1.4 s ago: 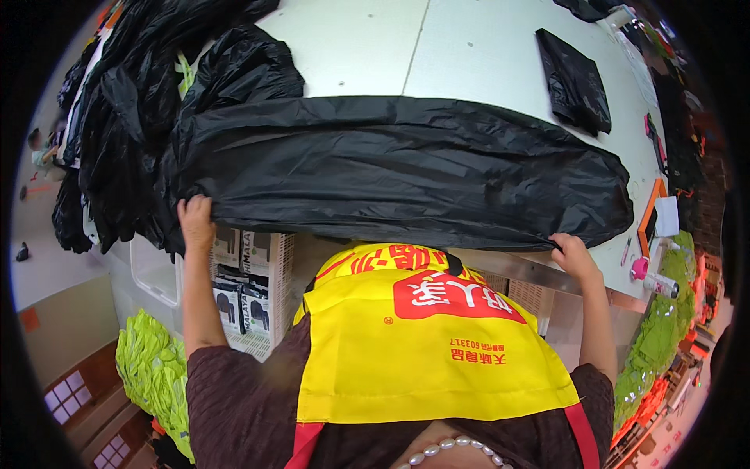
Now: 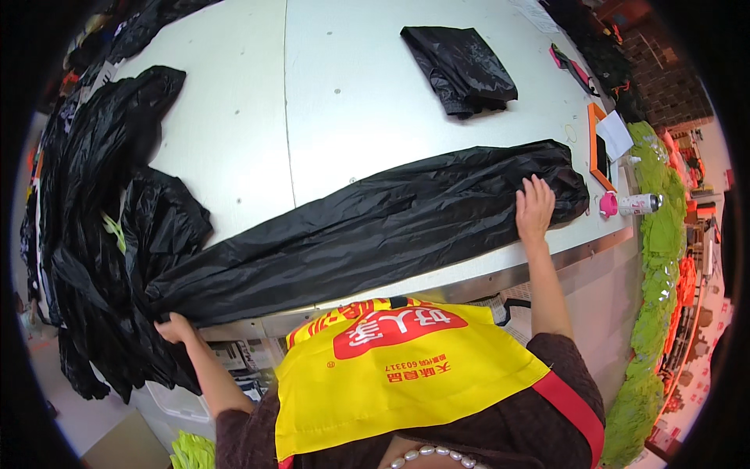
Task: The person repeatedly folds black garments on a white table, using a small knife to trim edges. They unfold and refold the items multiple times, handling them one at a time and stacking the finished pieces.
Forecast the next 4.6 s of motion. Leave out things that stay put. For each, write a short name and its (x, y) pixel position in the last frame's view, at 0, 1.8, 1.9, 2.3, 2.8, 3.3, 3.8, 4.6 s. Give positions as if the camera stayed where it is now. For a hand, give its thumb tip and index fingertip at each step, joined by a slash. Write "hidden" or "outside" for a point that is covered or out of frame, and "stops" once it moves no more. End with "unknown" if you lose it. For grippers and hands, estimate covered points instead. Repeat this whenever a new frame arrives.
black pants: (375, 234) (453, 194) (453, 193) (470, 186) (446, 191) (450, 186) (429, 191) (430, 193)
left hand: (169, 313)/(158, 319) (462, 234)/(476, 213) (464, 234)/(475, 213) (487, 229)/(471, 210) (472, 196)/(454, 205) (487, 194)/(464, 207) (474, 197)/(451, 201) (470, 193)/(465, 199)
right hand: (519, 192)/(526, 181) (535, 199)/(533, 200) (529, 198)/(530, 197) (514, 212)/(514, 203) (496, 216)/(506, 199) (483, 224)/(486, 215) (508, 226)/(510, 224) (521, 219)/(518, 227)

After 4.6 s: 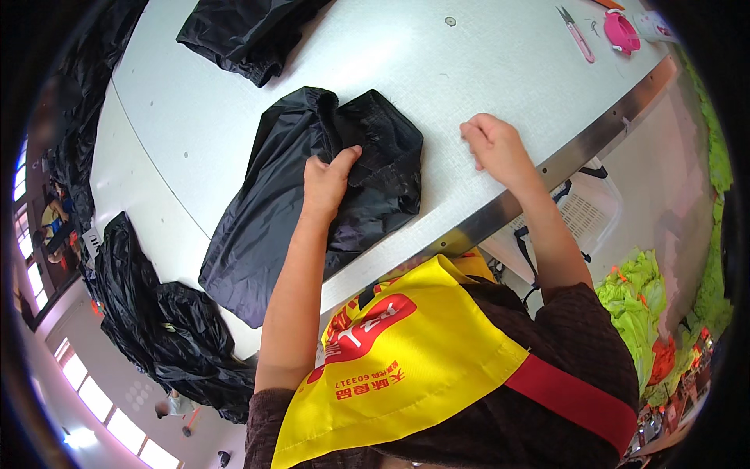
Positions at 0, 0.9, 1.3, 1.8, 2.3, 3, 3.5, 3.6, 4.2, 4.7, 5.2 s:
black pants: (299, 199) (292, 206) (289, 211) (283, 216) (283, 218) (286, 218) (276, 236) (277, 235) (290, 248) (270, 251) (278, 258)
pink thread snips: (577, 35) (577, 35) (577, 28) (440, 99) (405, 106) (478, 64) stops
left hand: (355, 150)/(359, 156) (353, 151)/(356, 160) (353, 152)/(353, 168) (350, 153)/(355, 166) (349, 155)/(354, 156) (354, 160)/(349, 175) (350, 218)/(356, 203) (357, 220)/(361, 211) (375, 252)/(372, 235) (408, 216)/(397, 182) (280, 281)/(251, 273)
right hand: (463, 128)/(466, 141) (431, 64)/(436, 64) (572, 33)/(581, 33) (447, 108)/(454, 118) (409, 106)/(429, 125) (398, 139)/(396, 108) (401, 144)/(403, 136) (404, 143)/(406, 133) (435, 218)/(407, 194) (419, 136)/(416, 129) (376, 144)/(367, 107)

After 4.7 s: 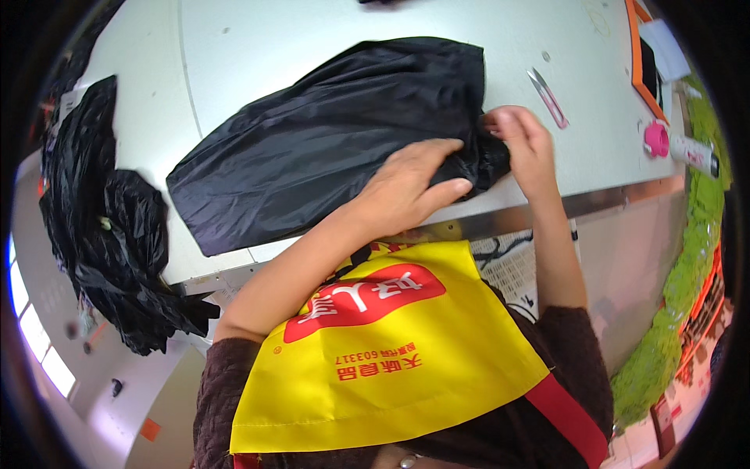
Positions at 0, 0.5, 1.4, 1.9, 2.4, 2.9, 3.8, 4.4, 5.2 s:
black pants: (334, 141) (300, 163) (327, 181) (332, 146) (232, 104) (251, 5) (267, 5) stops
black pants: (137, 217) (137, 217) (137, 217) (137, 217) (137, 217) (137, 217) (202, 220) (239, 189) (241, 288)
left hand: (453, 183)/(451, 150) (256, 204)/(229, 183) (314, 216)/(294, 150) (365, 190)/(340, 138) (296, 153)/(272, 119) (191, 168)/(177, 157) (240, 284)/(237, 268) (274, 308)/(276, 303) (233, 328)/(225, 312)
right hand: (497, 122)/(490, 116) (435, 111)/(450, 76) (319, 154)/(290, 149) (396, 195)/(405, 178) (316, 134)/(301, 88) (328, 46)/(307, 18) (227, 193)/(226, 159) (240, 226)/(224, 202) (267, 291)/(238, 262)

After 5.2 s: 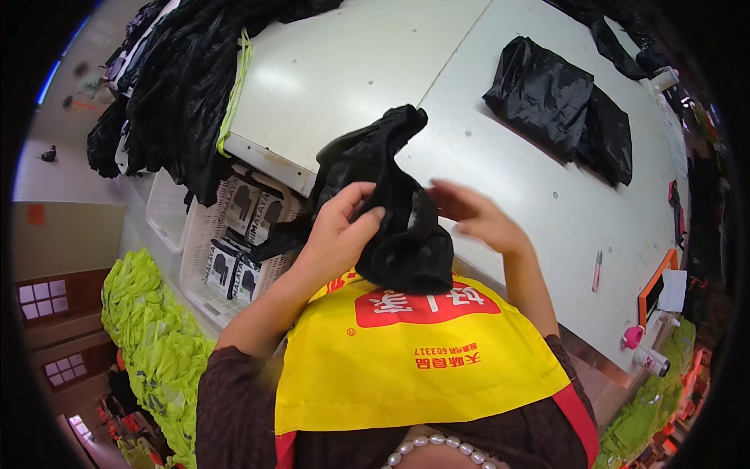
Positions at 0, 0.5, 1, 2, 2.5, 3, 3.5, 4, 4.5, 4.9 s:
black pants: (387, 199) (390, 193) (387, 177) (395, 179) (396, 180) (368, 188) (369, 202) (308, 175) (213, 161) (216, 231)
left hand: (381, 213)/(387, 195) (364, 231)/(359, 197) (396, 197)/(382, 205) (410, 206)/(395, 201) (405, 197)/(396, 200) (282, 183)/(281, 176) (356, 133)/(360, 108) (183, 130)/(186, 126) (38, 265)/(34, 250) (65, 343)/(64, 322)
right hand: (449, 221)/(431, 183) (454, 171)/(439, 160) (420, 224)/(408, 165) (443, 177)/(437, 172) (441, 179)/(434, 174) (459, 183)/(451, 166) (400, 183)/(384, 168) (391, 203)/(405, 186) outside (113, 106)/(141, 39)

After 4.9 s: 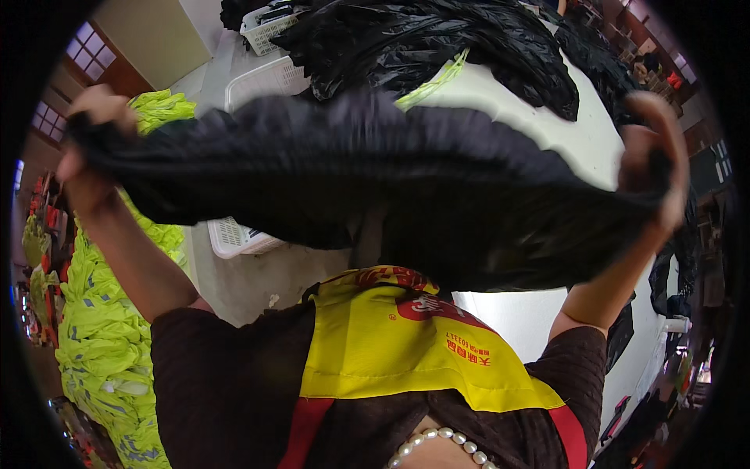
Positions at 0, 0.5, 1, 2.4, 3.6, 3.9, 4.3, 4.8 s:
black pants: (591, 273) (591, 273) (591, 273) (591, 273) (591, 273) (591, 273) (591, 273) (613, 273)
black pants: (375, 188) (359, 138) (391, 117) (415, 293) (584, 286) (615, 283) (533, 294) (535, 276)
left hand: (125, 100)/(151, 78) outside (314, 127)/(330, 144) (351, 221)/(359, 230) unknown
right hand: (626, 183)/(597, 103) outside (514, 47)/(499, 5) (504, 345)/(500, 316) unknown

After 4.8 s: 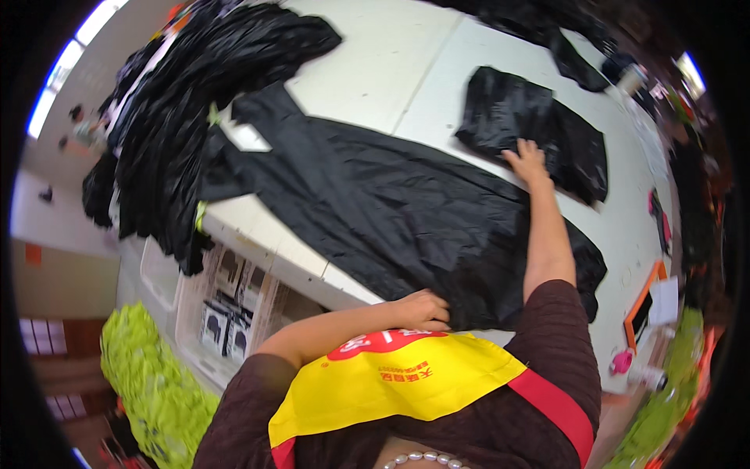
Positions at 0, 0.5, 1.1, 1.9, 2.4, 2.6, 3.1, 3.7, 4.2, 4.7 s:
black pants: (410, 217) (395, 209) (353, 190) (346, 197) (346, 197) (288, 179) (322, 216) (343, 223) (326, 148) (353, 149)
left hand: (447, 330)/(441, 323) (328, 240)/(325, 233) (220, 132)/(219, 141) (235, 111)/(238, 107) (244, 75)/(246, 78) (151, 136)/(156, 131) (204, 225)/(202, 219) (186, 214)/(188, 216) (180, 67)/(180, 72) (159, 122)/(167, 119)
right hand: (505, 153)/(521, 139) (445, 274)/(446, 243) (501, 296)/(510, 267) (502, 315)/(513, 280) (499, 316)/(506, 281) (498, 319)/(506, 282) (503, 313)/(507, 279) (519, 310)/(528, 294) (623, 243)/(621, 225) (552, 302)/(556, 279)

